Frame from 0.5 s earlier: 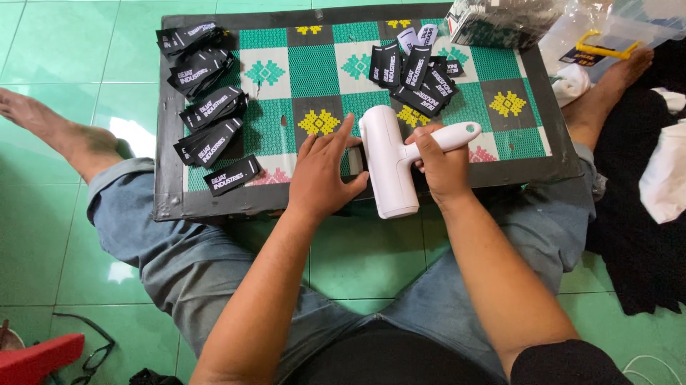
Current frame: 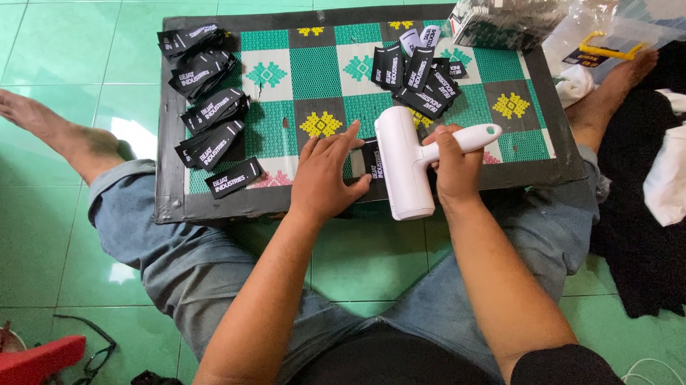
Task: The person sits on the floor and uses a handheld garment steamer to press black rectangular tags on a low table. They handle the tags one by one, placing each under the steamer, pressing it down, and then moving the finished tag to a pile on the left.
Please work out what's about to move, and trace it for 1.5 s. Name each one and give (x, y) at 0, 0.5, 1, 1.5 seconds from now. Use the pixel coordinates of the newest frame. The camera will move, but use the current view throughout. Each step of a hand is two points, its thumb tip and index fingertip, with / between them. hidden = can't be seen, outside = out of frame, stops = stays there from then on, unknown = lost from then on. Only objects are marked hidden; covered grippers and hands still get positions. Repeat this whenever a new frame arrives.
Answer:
white handheld roller-shaped steamer: (416, 159) (403, 162) (441, 150) (439, 149)
black rectangular tag with white lettering: (374, 163) (373, 157) (372, 151) (372, 141)
left hand: (366, 178)/(357, 121) (366, 178)/(358, 124) (367, 173)/(361, 152) (369, 174)/(369, 153)
right hand: (440, 130)/(431, 141) (424, 132)/(416, 142) (481, 117)/(452, 134) (481, 120)/(450, 134)

